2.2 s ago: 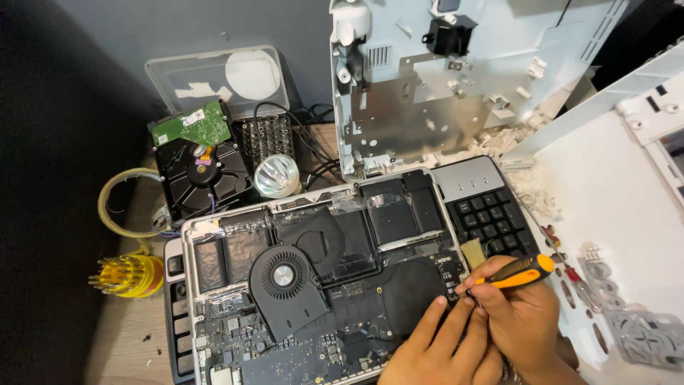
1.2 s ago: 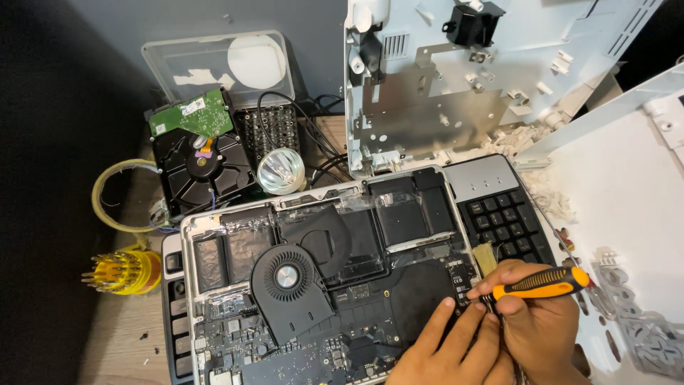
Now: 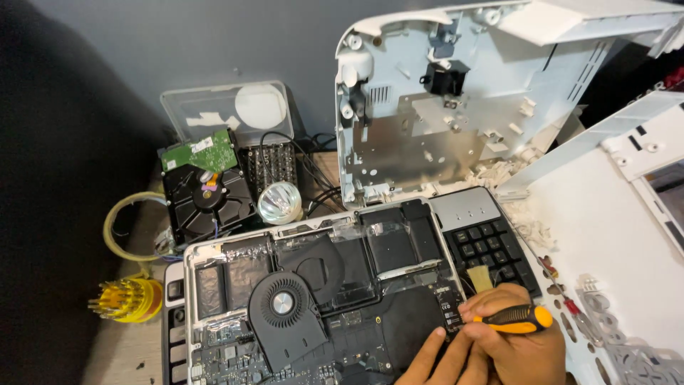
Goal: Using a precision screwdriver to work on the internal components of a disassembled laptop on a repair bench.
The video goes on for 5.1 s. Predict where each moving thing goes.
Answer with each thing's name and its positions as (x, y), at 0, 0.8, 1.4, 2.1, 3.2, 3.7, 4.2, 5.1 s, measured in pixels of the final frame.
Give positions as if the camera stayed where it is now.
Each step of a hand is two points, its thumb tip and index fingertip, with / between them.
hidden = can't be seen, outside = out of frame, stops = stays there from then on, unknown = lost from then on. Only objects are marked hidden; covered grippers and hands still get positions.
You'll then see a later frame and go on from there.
left hand: (498, 354)/(489, 335) (502, 371)/(497, 350) (498, 365)/(495, 351) (503, 383)/(495, 368) (498, 373)/(492, 356) (502, 381)/(495, 363) (501, 380)/(495, 362) (505, 384)/(494, 371)
right hand: (470, 317)/(479, 315) (468, 322)/(479, 316) (470, 320)/(481, 313) (486, 328)/(483, 309) (484, 328)/(483, 310) (487, 330)/(485, 312) (488, 336)/(486, 313) (485, 327)/(481, 312)

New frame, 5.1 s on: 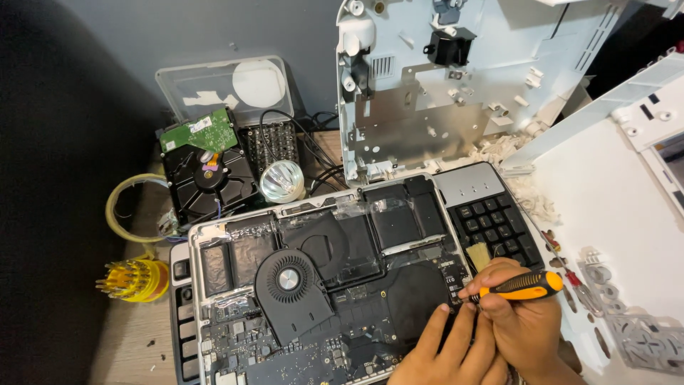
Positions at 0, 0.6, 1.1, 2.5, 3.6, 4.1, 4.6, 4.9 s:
orange and black precision screwdriver: (517, 287) (522, 291) (518, 288) (516, 286) (535, 285) outside hidden hidden
left hand: (508, 350)/(498, 339) (501, 335)/(493, 326) (500, 338)/(492, 326) (503, 343)/(494, 330) (507, 338)/(500, 326) (487, 342)/(530, 324) (404, 140)/(412, 130) (384, 151)/(395, 149)
right hand: (488, 297)/(484, 283) (493, 304)/(490, 285) (488, 297)/(487, 284) (484, 293)/(483, 285) (506, 295)/(502, 279) (583, 380)/(604, 377) outside outside

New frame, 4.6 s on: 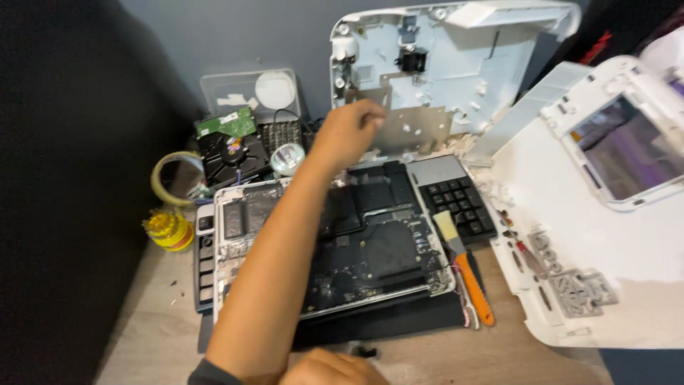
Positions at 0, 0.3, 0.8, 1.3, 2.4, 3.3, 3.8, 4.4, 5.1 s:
orange and black precision screwdriver: hidden hidden hidden (455, 242) (454, 256) (444, 261) (450, 251) stops
left hand: (378, 123)/(385, 118) (364, 132)/(374, 133) (378, 144)/(386, 144) (400, 174)/(394, 166) (432, 304)/(433, 283) (433, 294)/(429, 277) (433, 299)/(432, 280) (435, 305)/(435, 284) (433, 298)/(432, 276)
right hand: (291, 384)/outside (268, 373)/(255, 363) (250, 333)/(252, 329) (429, 231)/(418, 218) (432, 259)/(435, 260) (432, 266)/(433, 257) (439, 258)/(441, 257) (442, 264)/(438, 257) (442, 265)/(438, 257)

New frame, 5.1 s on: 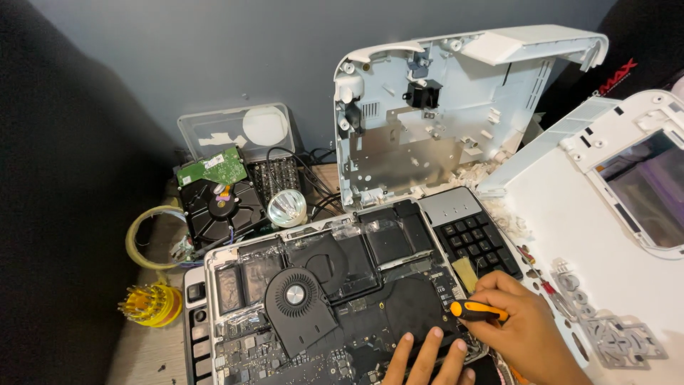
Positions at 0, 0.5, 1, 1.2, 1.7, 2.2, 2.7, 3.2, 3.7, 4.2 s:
orange and black precision screwdriver: (479, 311) (562, 299) (518, 287) (515, 293) (508, 299) (513, 298) stops
left hand: (470, 372)/(465, 344) outside/(480, 367) (478, 362)/(483, 339) (478, 354)/(479, 336) (475, 355)/(475, 336) (475, 354)/(476, 333) (475, 352)/(474, 331) stops
right hand: (470, 321)/(465, 312) (570, 306)/(517, 288) (506, 288)/(500, 281) (499, 298)/(497, 287) (490, 308)/(495, 296) (496, 308)/(498, 295) (495, 308)/(499, 296) (491, 306)/(497, 297) (497, 300)/(500, 293) (496, 304)/(499, 293)

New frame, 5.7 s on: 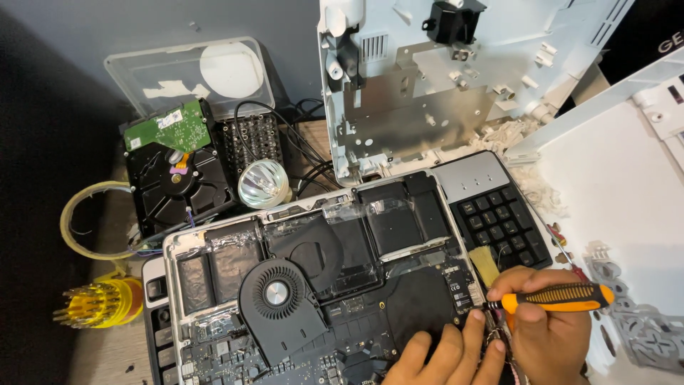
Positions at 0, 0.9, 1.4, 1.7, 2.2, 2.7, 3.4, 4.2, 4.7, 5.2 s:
orange and black precision screwdriver: (552, 298) (549, 297) (550, 300) (549, 298) (547, 306) (587, 303) (541, 276) (626, 310) (530, 315) (536, 302)
left hand: (496, 355)/(498, 337) (496, 352)/(497, 336) (495, 353)/(496, 338) (495, 353)/(495, 338) (494, 356)/(493, 337) (501, 372)/(506, 351) outside/(514, 361) outside/(487, 317) outside/(491, 316) (509, 374)/(510, 377)
right hand: (529, 306)/(530, 288) (526, 306)/(529, 289) (529, 312)/(531, 290) (527, 313)/(529, 291) (509, 297)/(528, 296) (550, 297)/(550, 286) (510, 273)/(505, 281) (599, 300)/(605, 291) (490, 323)/(492, 312) (496, 311)/(513, 309)

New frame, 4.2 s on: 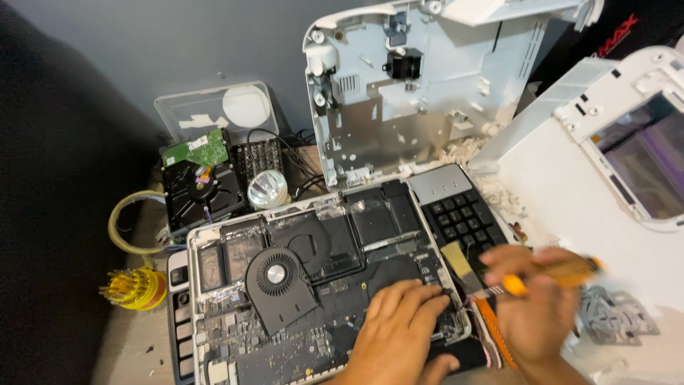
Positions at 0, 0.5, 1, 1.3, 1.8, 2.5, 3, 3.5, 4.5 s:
orange and black precision screwdriver: (545, 278) (484, 299) (490, 288) (490, 288) (492, 290) (491, 291) (483, 295) (486, 303) (486, 297)
left hand: (455, 365)/(444, 297) (463, 359)/(446, 296) (452, 332)/(455, 336) (456, 335)/(452, 339) (457, 338)/(449, 346) (463, 353)/(456, 342) (460, 338)/(456, 335) (454, 340)/(447, 340) (451, 336)/(443, 335)
right hand: (527, 274)/(527, 263) (452, 309)/(453, 299) (458, 299)/(471, 295) (459, 297)/(477, 293) (460, 295)/(479, 292) (458, 297)/(476, 294) (451, 301)/(467, 298) (458, 307)/(475, 303) (457, 301)/(463, 293)

